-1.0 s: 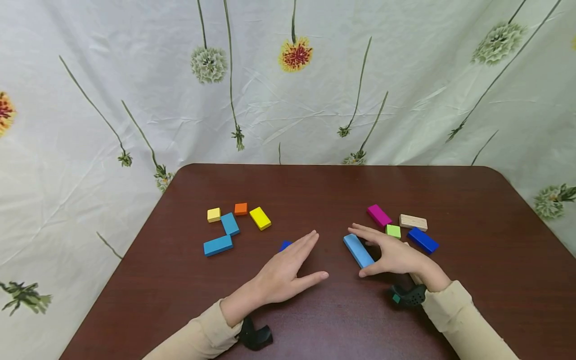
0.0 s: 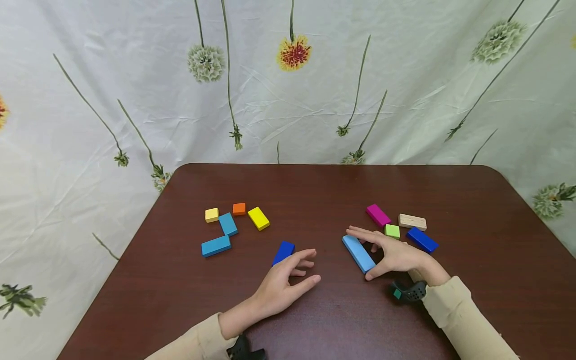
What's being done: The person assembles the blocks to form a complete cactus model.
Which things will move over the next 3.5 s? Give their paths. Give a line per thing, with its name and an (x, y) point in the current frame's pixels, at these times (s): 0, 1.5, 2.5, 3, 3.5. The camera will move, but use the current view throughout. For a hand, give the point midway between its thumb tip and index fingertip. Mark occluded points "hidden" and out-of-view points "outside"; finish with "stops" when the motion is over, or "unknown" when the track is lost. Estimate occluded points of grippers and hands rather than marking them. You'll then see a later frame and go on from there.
long light blue block: (358, 254) (337, 277) (325, 295) (326, 296) (326, 301)
left hand: (306, 263) (311, 285) (310, 314) (310, 315) (309, 321)
right hand: (344, 252) (320, 276) (308, 297) (317, 309) (319, 321)

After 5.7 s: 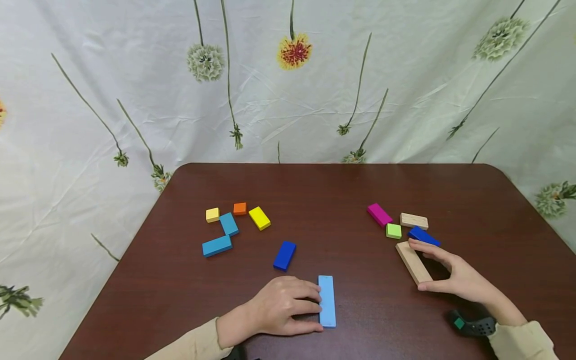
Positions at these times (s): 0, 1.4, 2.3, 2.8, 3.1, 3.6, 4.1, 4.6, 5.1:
long natural wood block: (414, 264) (410, 261) (373, 256) (348, 250) (337, 248) (331, 248) (329, 249) (328, 250) (327, 254)
right hand: (401, 261) (394, 261) (356, 255) (331, 248) (320, 247) (312, 247) (311, 247) (312, 246) (310, 251)

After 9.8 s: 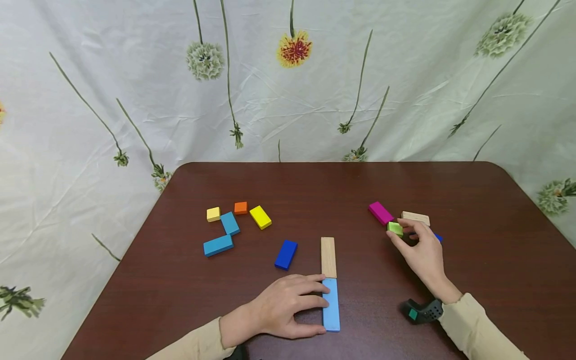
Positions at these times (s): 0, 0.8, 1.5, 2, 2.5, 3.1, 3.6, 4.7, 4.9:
small lime green block: (395, 229) (395, 229) (394, 231) (388, 232) (368, 230) (343, 227) (336, 226) (327, 231) (327, 231)
right hand: (381, 228) (381, 229) (380, 229) (376, 231) (357, 230) (331, 227) (324, 226) (317, 229) (317, 229)

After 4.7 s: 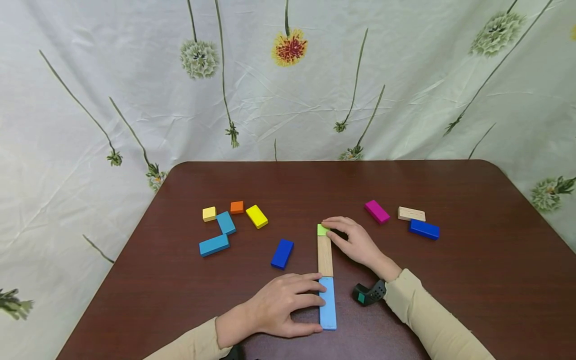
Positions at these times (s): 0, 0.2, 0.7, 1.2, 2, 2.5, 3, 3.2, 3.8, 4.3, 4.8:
magenta block: (377, 211) (377, 211) (377, 211) (377, 211) (377, 211) (377, 211) (377, 211) (375, 212) (359, 225) (351, 240) (347, 247)
right hand: (313, 228) (313, 228) (313, 228) (314, 229) (337, 212) (358, 206) (362, 209) (361, 210) (345, 224) (336, 241) (332, 248)

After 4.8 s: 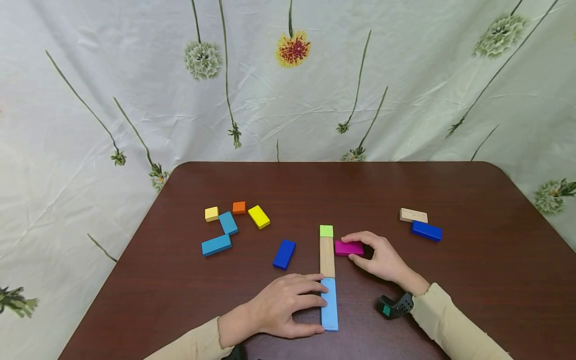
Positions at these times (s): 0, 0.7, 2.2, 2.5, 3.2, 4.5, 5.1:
dark blue block: (428, 230) (428, 230) (428, 230) (428, 230) (426, 230) (385, 230) (379, 233)
right hand: (334, 248) (332, 250) (398, 217) (405, 219) (410, 226) (371, 222) (366, 223)

